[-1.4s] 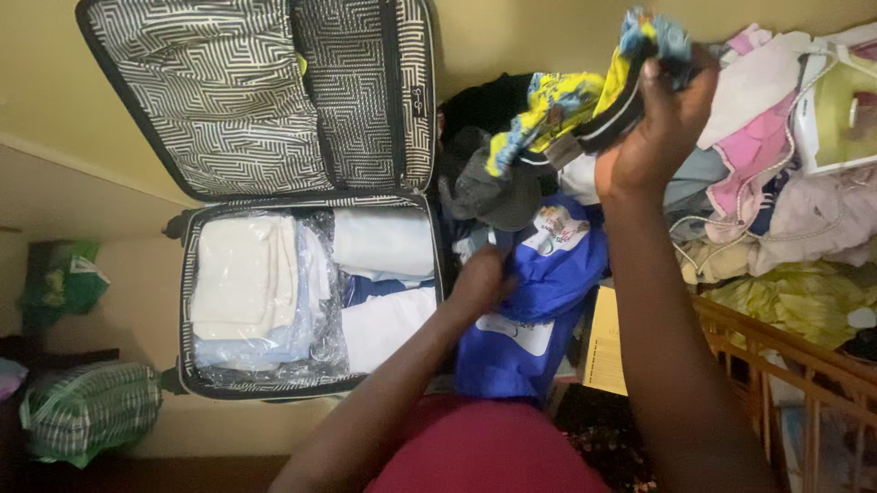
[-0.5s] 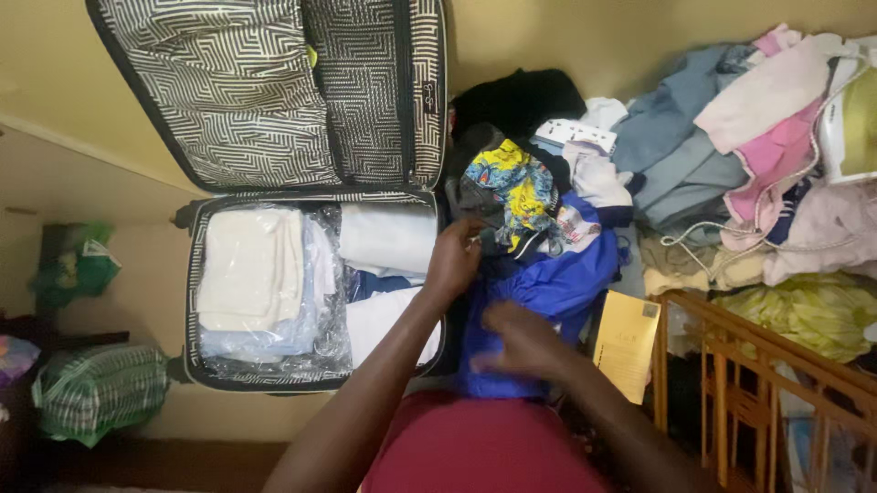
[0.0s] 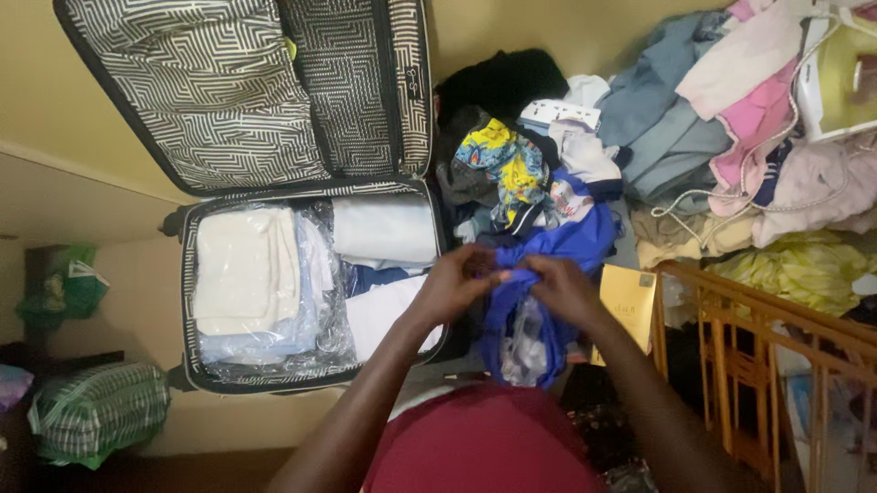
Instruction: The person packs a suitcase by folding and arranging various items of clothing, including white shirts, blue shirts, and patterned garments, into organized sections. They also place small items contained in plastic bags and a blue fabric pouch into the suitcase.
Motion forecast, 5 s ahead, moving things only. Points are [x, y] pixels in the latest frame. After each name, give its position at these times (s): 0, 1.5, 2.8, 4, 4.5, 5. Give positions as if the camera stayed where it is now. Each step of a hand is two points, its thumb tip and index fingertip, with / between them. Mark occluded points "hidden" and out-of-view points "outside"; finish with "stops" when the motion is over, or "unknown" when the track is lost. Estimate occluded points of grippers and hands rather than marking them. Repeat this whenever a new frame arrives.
blue drawstring bag: [525, 304] [521, 325] [332, 280] [345, 292] [438, 318] [468, 268]
clear plastic zip bag: [525, 345] [520, 386] [383, 361] [374, 238] [255, 271] [269, 308]
orange and pink underwear: hidden hidden hidden [262, 259] [171, 289] [236, 327]
black garments: hidden hidden hidden [370, 271] [265, 297] [289, 326]
white plastic-wrapped bundle: hidden hidden hidden [335, 183] [235, 208] [273, 263]
white and teal garments: hidden hidden hidden [210, 244] [133, 283] [206, 295]
left hand: [502, 280]/[492, 254] [498, 291]/[507, 286] [238, 247]/[256, 236] [308, 284]/[292, 272] [421, 331]/[426, 312] [460, 315]/[458, 290]
right hand: [530, 288]/[518, 270] [529, 322]/[544, 303] [400, 279]/[374, 250] [476, 136]/[468, 155] [344, 169]/[327, 167] [341, 321]/[310, 291]

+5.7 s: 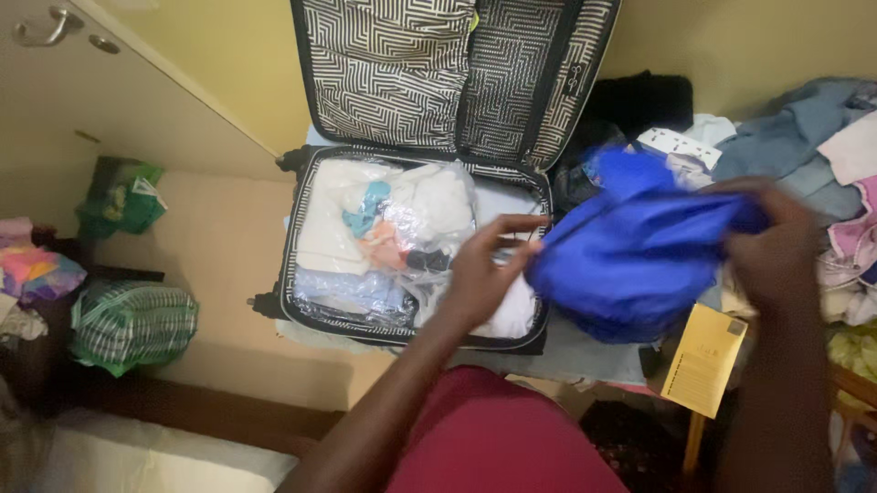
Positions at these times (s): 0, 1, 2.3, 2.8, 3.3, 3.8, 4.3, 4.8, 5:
blue drawstring bag: [634, 260] [657, 177] stops
clear plastic zip bag: [411, 230] [427, 253] [452, 258] [442, 248] [449, 252] [443, 217] [499, 211] [580, 176] [599, 179]
orange and pink underwear: [384, 246] [385, 254] [398, 277] [398, 267] [406, 265] [409, 245] [459, 234] [579, 240] [632, 252]
black garments: [429, 259] [465, 297] [443, 283] [499, 292] [563, 306] [629, 298] [590, 328] stops
white plastic-wrapped bundle: [432, 203] [436, 211] [405, 220] [454, 245] [522, 250] [625, 219] [605, 233] stops
white and teal garments: [364, 205] [368, 235] [365, 250] [356, 241] [359, 240] [357, 231] [402, 213] [567, 184] [631, 210]
left hand: [536, 249]/[539, 225] [456, 266]/[464, 248] [410, 204]/[403, 224] [358, 199]/[346, 224] [351, 198]/[348, 220] [334, 196]/[342, 203] [373, 175]/[382, 183] [526, 132]/[518, 128] [558, 128]/[560, 118]
right hand: [723, 230]/[712, 200] [477, 307]/[468, 285] [438, 267]/[432, 215] [494, 247]/[471, 227] [555, 260]/[552, 243] [659, 242]/[662, 219] [595, 288]/[608, 253] [634, 258]/[630, 244] [624, 259]/[629, 247]

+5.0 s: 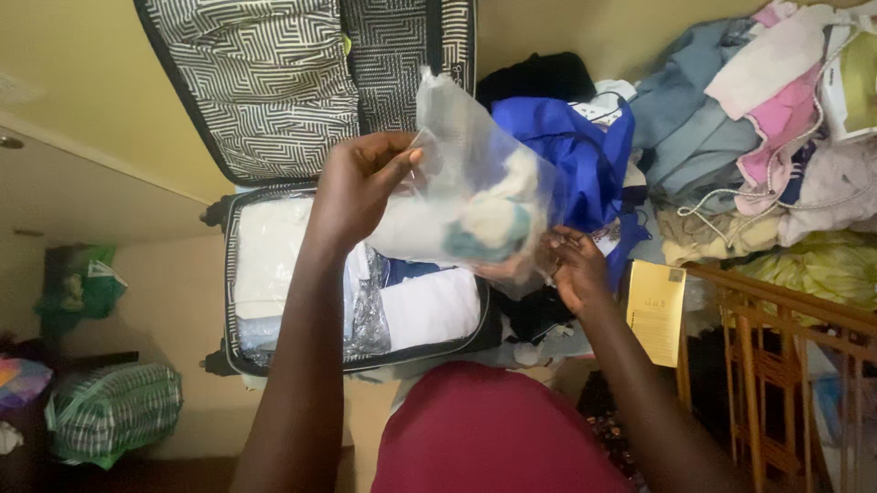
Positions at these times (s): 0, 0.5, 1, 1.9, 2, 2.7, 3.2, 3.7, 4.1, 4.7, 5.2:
clear plastic zip bag: [466, 192] [483, 185] [411, 214] [359, 249] stops
orange and pink underwear: [496, 263] [534, 245] [549, 259] [549, 284] [549, 284] [546, 278] [532, 270] [494, 298] [486, 242] [452, 233] [455, 237]
white and teal garments: [493, 219] [577, 224] [573, 200] [529, 285] stops
left hand: [419, 150]/[424, 138] [423, 147]/[431, 131] [274, 166]/[277, 156] [526, 272]/[502, 224] [501, 278]/[496, 227] [518, 304]/[491, 248] [480, 259]/[486, 244] [473, 261]/[477, 243] [356, 231]/[365, 228] [311, 202]/[295, 219] [345, 255]/[318, 228]
right hand: [556, 243]/[560, 230] [579, 222]/[564, 217] [600, 218]/[569, 213] [564, 242]/[581, 225] [560, 245]/[580, 225] [563, 237]/[564, 229] [592, 193]/[584, 173] [511, 266]/[496, 217] [616, 190]/[614, 184] [594, 218]/[594, 183] [602, 210]/[594, 169]

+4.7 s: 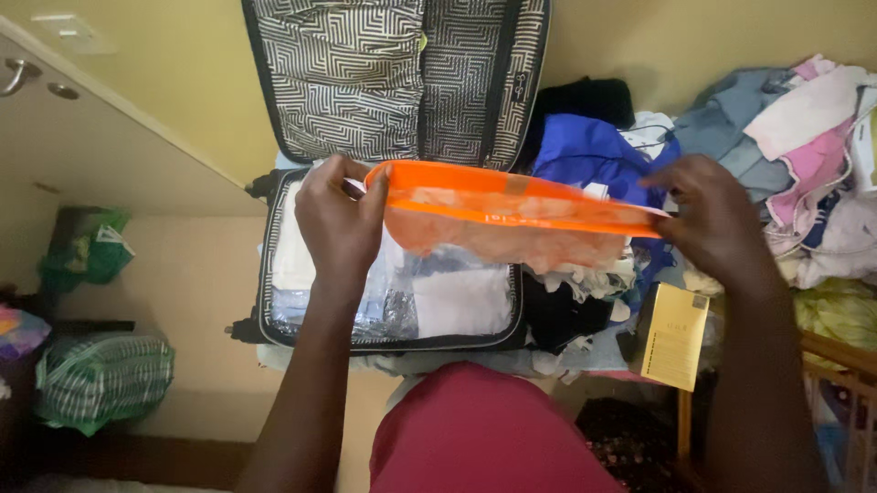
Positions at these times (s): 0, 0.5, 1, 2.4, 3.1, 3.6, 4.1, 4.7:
clear plastic zip bag: [404, 240] [404, 240] [404, 240] [404, 240] [404, 240] [404, 240] [404, 240] [452, 252]
orange and pink underwear: [518, 216] [526, 218] [557, 209] [519, 238] [544, 246] [547, 235] [555, 275] [539, 330]
left hand: [384, 171]/[366, 186] [409, 225]/[389, 196] [370, 205]/[349, 211] [467, 210]/[470, 210] [498, 268]/[497, 239] [519, 241]/[509, 235] [490, 236]/[484, 232] [513, 259]/[491, 249]
right hand: [642, 227]/[645, 193] [655, 217]/[653, 178] [747, 164]/[753, 167] [552, 231]/[559, 180] [580, 234]/[568, 226] [567, 213]/[564, 205] [554, 258]/[545, 242] [535, 308]/[507, 272]

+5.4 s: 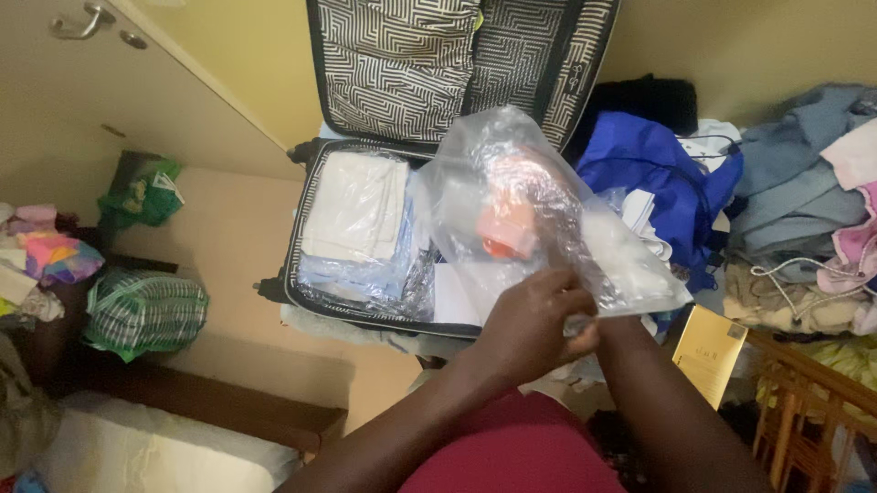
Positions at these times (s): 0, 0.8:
clear plastic zip bag: [541, 219] [551, 259]
orange and pink underwear: [508, 212] [486, 222]
left hand: [592, 325]/[590, 311] [569, 319]/[564, 300]
right hand: [517, 182]/[508, 171] [503, 219]/[499, 207]

